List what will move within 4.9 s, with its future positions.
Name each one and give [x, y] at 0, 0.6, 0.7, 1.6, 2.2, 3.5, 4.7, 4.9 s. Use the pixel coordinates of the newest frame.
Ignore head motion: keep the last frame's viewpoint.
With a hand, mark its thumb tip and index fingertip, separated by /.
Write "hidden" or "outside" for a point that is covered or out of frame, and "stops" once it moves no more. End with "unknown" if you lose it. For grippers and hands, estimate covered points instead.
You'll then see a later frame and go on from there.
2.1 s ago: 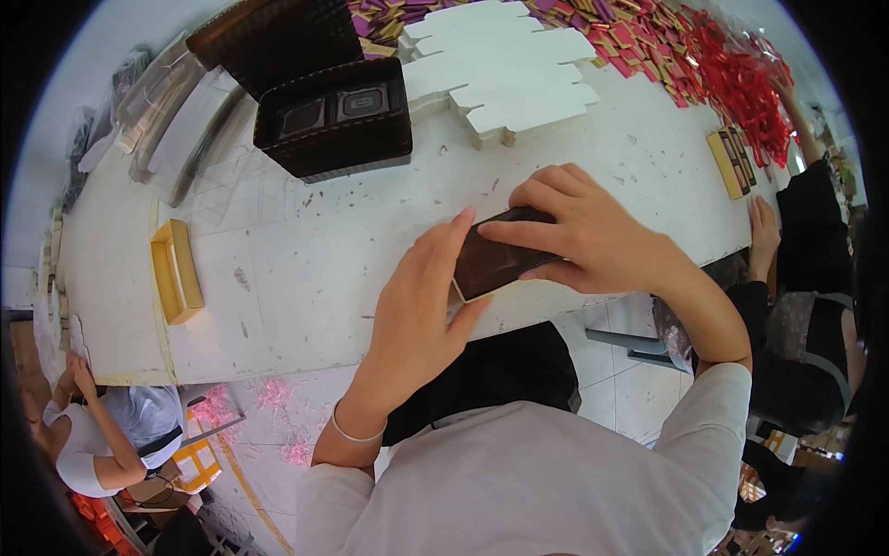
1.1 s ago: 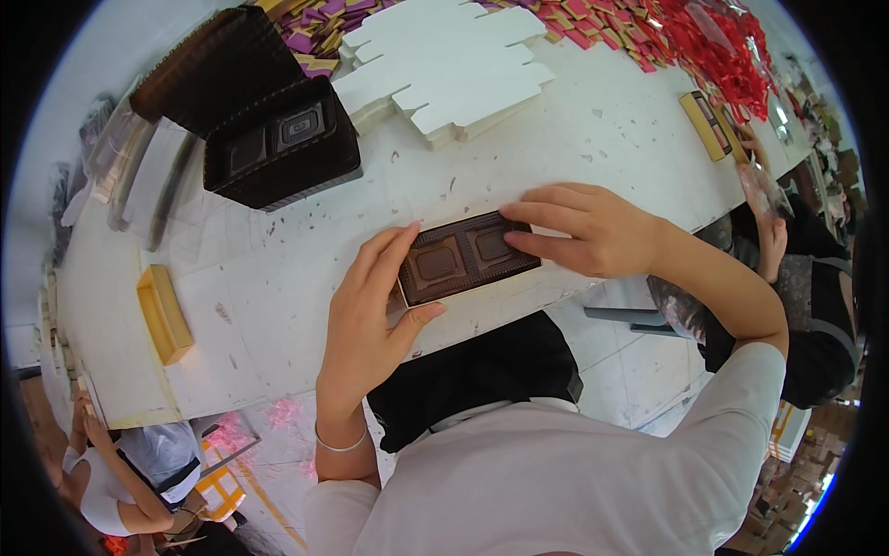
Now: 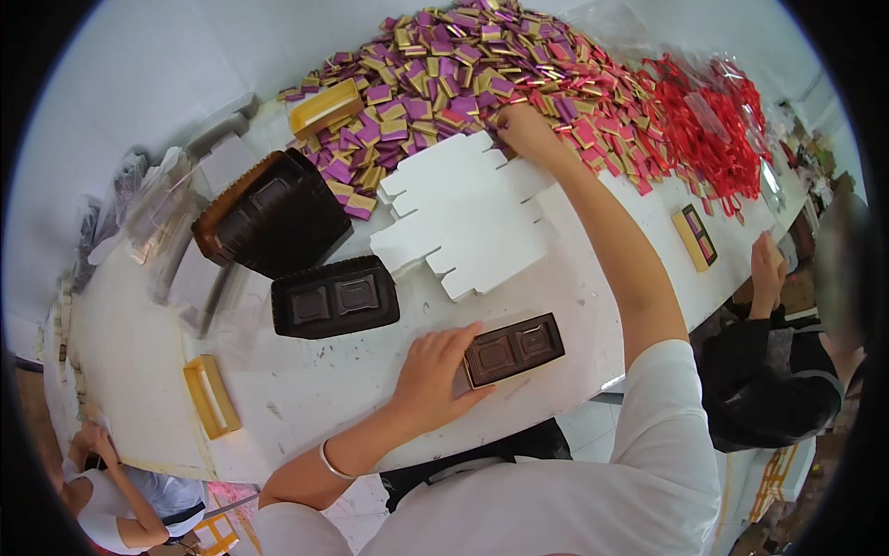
gold box base: [513, 352] [506, 349] [505, 349] [505, 353] [507, 351] [509, 349] [629, 266] [629, 266]
brown plastic tray insert: [513, 349] [506, 345] [505, 345] [506, 351] [508, 348] [509, 347] [635, 259] [635, 259]
purple and gold chocolate: hidden [486, 352] [484, 355] [483, 359] [485, 355] [487, 353] [624, 256] [624, 256]
pink and gold chocolate: hidden hidden hidden hidden [564, 332] [529, 337] [648, 262] [648, 262]
gold box base: [211, 396] [211, 396] [211, 396] [211, 396] [211, 396] [211, 396] [380, 419] [467, 386]
brown plastic tray insert: hidden hidden hidden hidden hidden hidden [325, 291] [416, 276]
left hand: [489, 388]/[479, 321] [486, 384]/[477, 319] [488, 384]/[479, 321] [478, 390]/[469, 334] [479, 386]/[472, 330] [482, 384]/[479, 326] [371, 457]/[341, 408] [445, 433]/[437, 368]
right hand: [500, 130]/[500, 121] [503, 374]/[497, 361] [498, 365]/[499, 361] [619, 175]/[608, 166] [575, 330]/[561, 319] [519, 349]/[532, 315] [381, 303]/[379, 301] [480, 294]/[492, 284]

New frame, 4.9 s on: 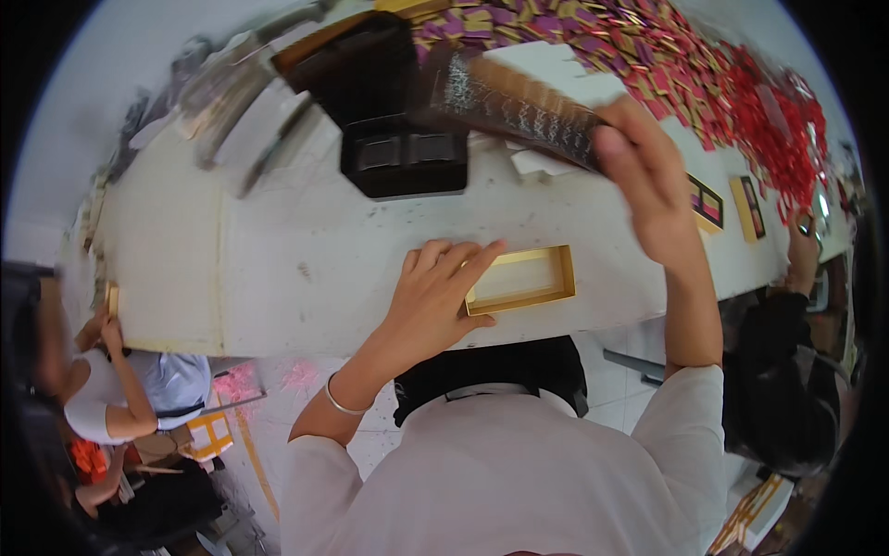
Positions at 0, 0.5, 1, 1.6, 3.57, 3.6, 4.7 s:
gold box base: [520, 279] [562, 277] [558, 277] [554, 274] [579, 268] [579, 268] [569, 277]
brown plastic tray insert: [517, 111] [563, 274] [558, 274] [554, 271] [580, 264] [580, 265] [571, 272]
purple and gold chocolate: hidden hidden hidden hidden [617, 239] [605, 247] [559, 274]
left hand: [484, 326]/[496, 248] [536, 317]/[538, 238] [528, 311]/[538, 240] [527, 312]/[533, 240] [555, 306]/[543, 237] [558, 303]/[546, 237] [553, 307]/[551, 250]
right hand: [578, 139]/[587, 139] [581, 254]/[598, 243] [596, 318]/[584, 281] [614, 287]/[594, 270] [627, 266]/[627, 235] [615, 286]/[616, 256] [576, 276]/[577, 268]

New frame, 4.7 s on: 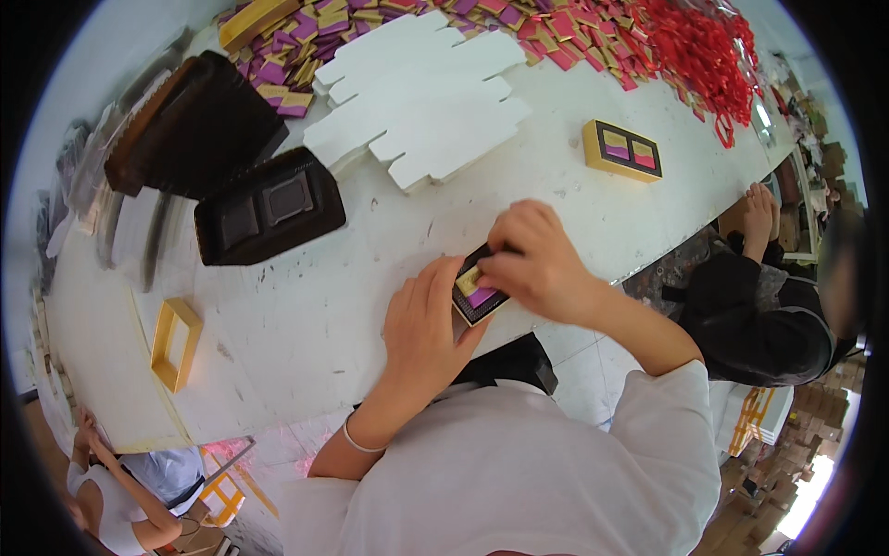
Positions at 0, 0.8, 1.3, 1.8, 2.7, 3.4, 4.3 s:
gold box base: [489, 282] [498, 273] [498, 273] [513, 253] [637, 156] stops
brown plastic tray insert: [489, 278] [500, 271] [500, 270] [516, 251] [646, 156] stops
purple and gold chocolate: [475, 286] [474, 286] [478, 284] [492, 258] [632, 153] stops
pink and gold chocolate: hidden hidden [519, 258] [537, 243] [658, 159] stops
gold box base: [175, 343] [175, 343] [175, 343] [175, 343] [327, 329] [432, 311] [443, 308]
left hand: [482, 313]/[460, 260] [475, 316]/[452, 260] [477, 316]/[457, 260] [470, 336]/[426, 268] [319, 368]/[315, 362] [336, 401]/[376, 397] [430, 322]/[389, 256]
right hand: [496, 279]/[495, 270] [543, 47]/[559, 44] [536, 277]/[521, 262] [529, 285]/[537, 242] [488, 435]/[473, 423] [440, 494]/[421, 501] [545, 166]/[539, 196]

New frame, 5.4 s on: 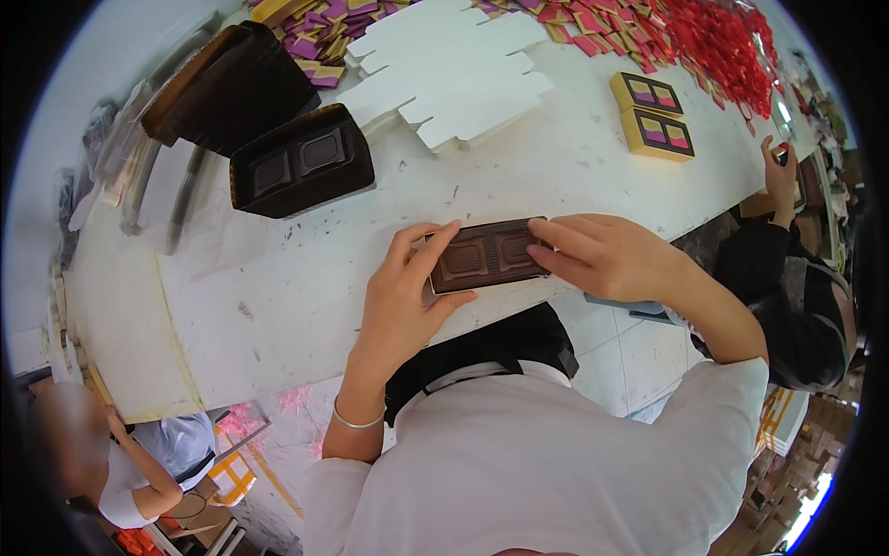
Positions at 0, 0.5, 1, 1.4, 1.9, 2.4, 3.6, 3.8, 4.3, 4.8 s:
gold box base: [489, 259] [491, 255] [531, 233] [526, 231] [524, 226] [506, 233] [526, 226] [525, 228] [519, 226] [516, 231]
brown plastic tray insert: [489, 254] [491, 251] [529, 232] [524, 230] [522, 227] [507, 233] [523, 227] [522, 230] stops
purple and gold chocolate: hidden hidden hidden hidden outside [525, 209] [497, 246] [494, 247] [492, 247] [498, 249]
pink and gold chocolate: hidden hidden [553, 34] [555, 63] [555, 63] [555, 63] [555, 63] [554, 66] [587, 140] [548, 240]
left hand: [472, 299]/[458, 224] [468, 299]/[450, 224] [491, 290]/[464, 215] [495, 291]/[468, 221] [499, 288]/[470, 219] [500, 281]/[468, 211] [493, 286]/[471, 217] [491, 285]/[470, 223] [493, 287]/[469, 226] [502, 285]/[477, 224]
right hand: [563, 269]/[541, 249] [533, 324]/[519, 241] [555, 50]/[554, 39] [557, 32]/[563, 20] outside [538, 219]/[528, 187] [575, 59]/[580, 45] [543, 45]/[563, 33] [585, 146]/[578, 121] [547, 269]/[552, 225]

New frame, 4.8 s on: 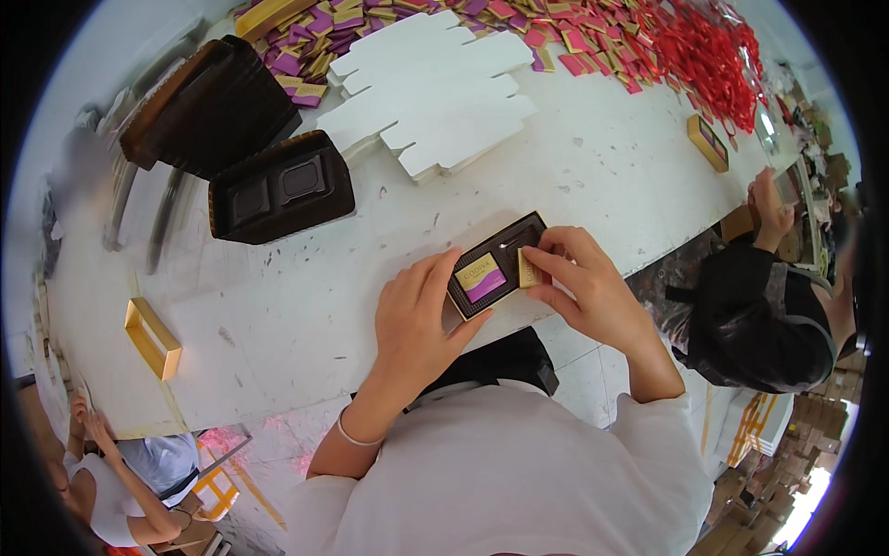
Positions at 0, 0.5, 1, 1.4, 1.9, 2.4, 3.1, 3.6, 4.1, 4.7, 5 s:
gold box base: [499, 267] [507, 267] [621, 174] [629, 155] stops
brown plastic tray insert: [499, 264] [506, 264] [629, 171] [636, 152] stops
purple and gold chocolate: [479, 278] [484, 277] [620, 167] [621, 159] [623, 146] stops
pink and gold chocolate: [529, 267] [523, 251] [643, 176] [651, 162] stops
gold box base: [153, 338] [153, 338] [153, 338] [173, 335] [376, 324] [399, 294] [462, 282] stops
brown plastic tray insert: hidden hidden hidden hidden [281, 184] [383, 171] [497, 297] [508, 275] [464, 278] stops
left hand: [482, 310]/[458, 251] [485, 310]/[462, 249] [395, 314]/[312, 265] [203, 360]/[156, 352] [373, 363]/[328, 294] [394, 335]/[342, 258] [432, 323]/[430, 258] [444, 321]/[425, 248] [450, 325]/[433, 243] [442, 325]/[432, 250] [441, 323]/[425, 252]
right hand: [527, 294]/[533, 251] [528, 262]/[536, 246] [630, 192]/[641, 170] [553, 153]/[548, 129] [349, 198]/[340, 195] [474, 193]/[484, 201] [514, 299]/[494, 255] [523, 311]/[508, 269] [497, 304]/[466, 275] [540, 270]/[513, 261] [522, 328]/[497, 261]

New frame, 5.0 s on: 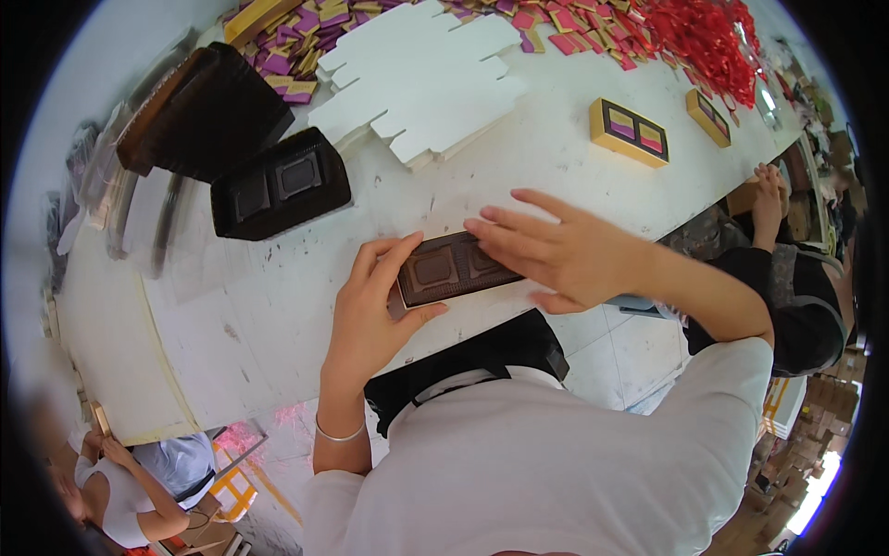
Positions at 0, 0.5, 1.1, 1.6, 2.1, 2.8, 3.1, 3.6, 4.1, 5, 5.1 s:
gold box base: [460, 268] [474, 244] [480, 231] [493, 225] [498, 225] [494, 224] [501, 225] [501, 226] [495, 226] [554, 200] [577, 185]
brown plastic tray insert: [460, 265] [468, 244] [465, 236] [499, 232] [498, 233] [493, 235] [500, 233] [500, 231] [496, 232] [538, 204] [560, 188]
purple and gold chocolate: [532, 40] [532, 40] [497, 102] [477, 244] [474, 243] [470, 247] [476, 240] [475, 240] [478, 243] [518, 206] [540, 188]
pink and gold chocolate: hidden hidden hidden hidden hidden [582, 40] [531, 226] [556, 211] [533, 227] [561, 208] [582, 193]
left hand: [441, 309]/[420, 239] [454, 300]/[419, 229] [434, 285]/[419, 211] [461, 278]/[460, 206] [458, 283]/[454, 208] [455, 285]/[447, 212] [456, 277]/[454, 205] [458, 278]/[454, 208] [462, 280]/[456, 211] [456, 287]/[447, 215] [455, 286]/[445, 214]
right hand: [524, 311]/[495, 243] [536, 51]/[534, 29] [516, 126]/[492, 94] [495, 270]/[480, 253] [518, 169]/[512, 153] [593, 47]/[572, 10] [534, 252]/[532, 203] [556, 225]/[576, 223] [539, 261]/[528, 220] [549, 235]/[560, 194] [567, 222]/[580, 185]

